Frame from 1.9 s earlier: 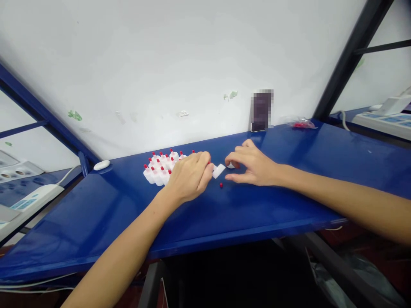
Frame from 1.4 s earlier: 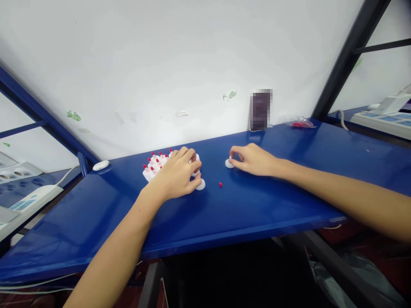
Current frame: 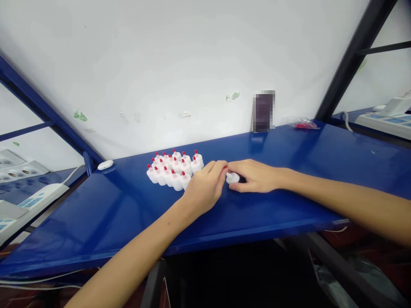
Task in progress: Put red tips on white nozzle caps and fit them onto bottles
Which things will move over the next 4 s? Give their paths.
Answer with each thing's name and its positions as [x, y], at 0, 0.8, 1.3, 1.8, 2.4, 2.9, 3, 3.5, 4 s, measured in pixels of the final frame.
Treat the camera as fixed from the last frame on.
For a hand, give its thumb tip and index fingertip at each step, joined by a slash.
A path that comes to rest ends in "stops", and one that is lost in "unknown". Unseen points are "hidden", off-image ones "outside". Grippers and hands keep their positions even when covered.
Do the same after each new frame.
white nozzle cap: [232, 178] [236, 174] [235, 172] [234, 168] [236, 170] [235, 159] [236, 160] [236, 157] [236, 156]
small red tip: hidden [230, 167] [229, 166] [230, 168] [232, 172] hidden hidden hidden [238, 147]
left hand: [225, 172]/[228, 171] [227, 169]/[232, 169] [227, 169]/[231, 169] [227, 170]/[232, 169] [227, 172]/[239, 170] [225, 170]/[235, 164] [226, 172]/[235, 166] [225, 173]/[234, 168] [240, 190]/[237, 170]
right hand: [229, 185]/[233, 180] [228, 184]/[233, 179] [226, 180]/[227, 175] [227, 177]/[225, 172] [225, 184]/[223, 174] [226, 170]/[224, 160] [226, 169]/[227, 163] [227, 167]/[229, 162] [232, 150]/[232, 157]

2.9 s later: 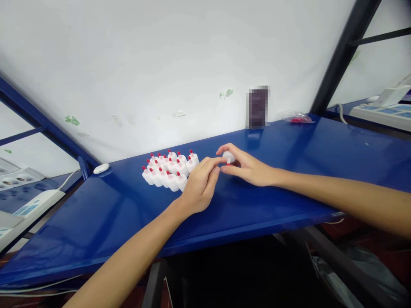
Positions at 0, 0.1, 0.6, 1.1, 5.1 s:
white nozzle cap: [229, 157] [230, 158] [230, 155] [231, 154] [192, 181]
left hand: [219, 169]/[229, 162] [220, 170]/[229, 165] [219, 172]/[228, 166] [235, 188]/[232, 168] outside/[300, 296]
right hand: [221, 169]/[219, 159] [221, 168]/[222, 162] [222, 165]/[224, 160] [227, 148]/[227, 155] [187, 181]/[184, 176]

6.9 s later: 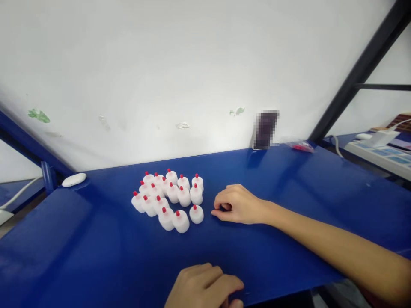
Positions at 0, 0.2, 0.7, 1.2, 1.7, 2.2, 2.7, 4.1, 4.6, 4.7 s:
white nozzle cap: [196, 218] [196, 218] [196, 218] [196, 218] [209, 225] stops
white nozzle cap: [196, 212] [196, 212] [196, 212] [196, 212] [208, 218] [209, 213] [220, 246] [225, 271] [221, 272] [221, 271]
small red tip: [195, 207] [195, 207] [195, 207] [195, 207] [209, 212] [216, 207] [236, 245] [244, 270] [233, 263] [234, 263]
left hand: [235, 292]/[239, 291] [235, 288]/[245, 285] [229, 293]/[233, 290] [231, 290]/[234, 288] [233, 291]/[234, 282] [233, 291]/[235, 284] [220, 269]/[212, 246] [225, 272]/[223, 274] [227, 271]/[223, 270] [226, 271]/[223, 268]
right hand: [215, 213]/[222, 214] [218, 212]/[224, 209] [212, 214]/[207, 214] [212, 219]/[192, 205] [213, 220]/[207, 215] [212, 213]/[213, 210] [229, 241]/[215, 239] [241, 273]/[251, 272] [234, 263]/[236, 261] [235, 264]/[230, 263]

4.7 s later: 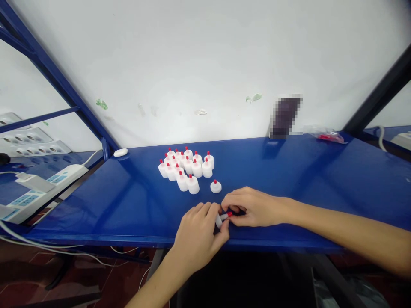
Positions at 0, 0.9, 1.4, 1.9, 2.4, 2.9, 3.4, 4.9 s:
right hand: [231, 218]/[228, 216] [233, 217]/[235, 218] [232, 216]/[239, 217] [234, 215]/[236, 217] [234, 220]/[234, 219] [236, 223]/[242, 218] [234, 220]/[235, 217] [228, 211]/[227, 214]

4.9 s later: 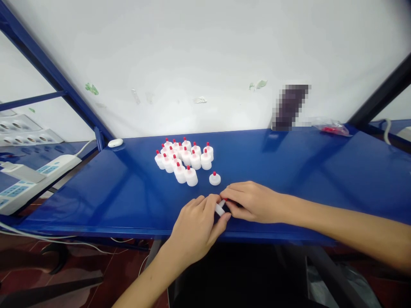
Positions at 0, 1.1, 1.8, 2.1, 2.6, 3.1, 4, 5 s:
white nozzle cap: [220, 210] [222, 214] [225, 212] [226, 212] [223, 221] [223, 222] [222, 216] [255, 153]
small red tip: [225, 200] hidden hidden hidden hidden [230, 165] [233, 170] [233, 170]
left hand: [226, 214]/[222, 208] [224, 218]/[219, 217] [226, 218]/[223, 213] [226, 219]/[222, 215] [227, 222]/[220, 220] [227, 222]/[220, 219] [230, 220]/[222, 211] [226, 217]/[226, 190]
right hand: [227, 203]/[226, 206] [227, 206]/[232, 209] [230, 207]/[234, 209] [233, 202]/[236, 205] [236, 168]/[227, 167] [231, 167]/[230, 167] [238, 189]/[244, 192] [254, 144]/[258, 147]

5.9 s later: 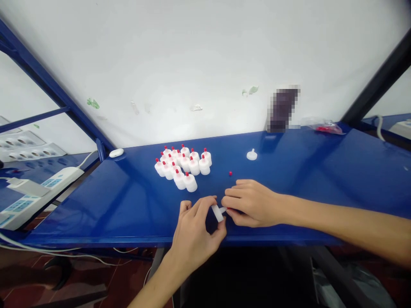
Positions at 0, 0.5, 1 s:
left hand: [218, 216]/[218, 205] [222, 218]/[221, 213] [220, 219]/[216, 223]

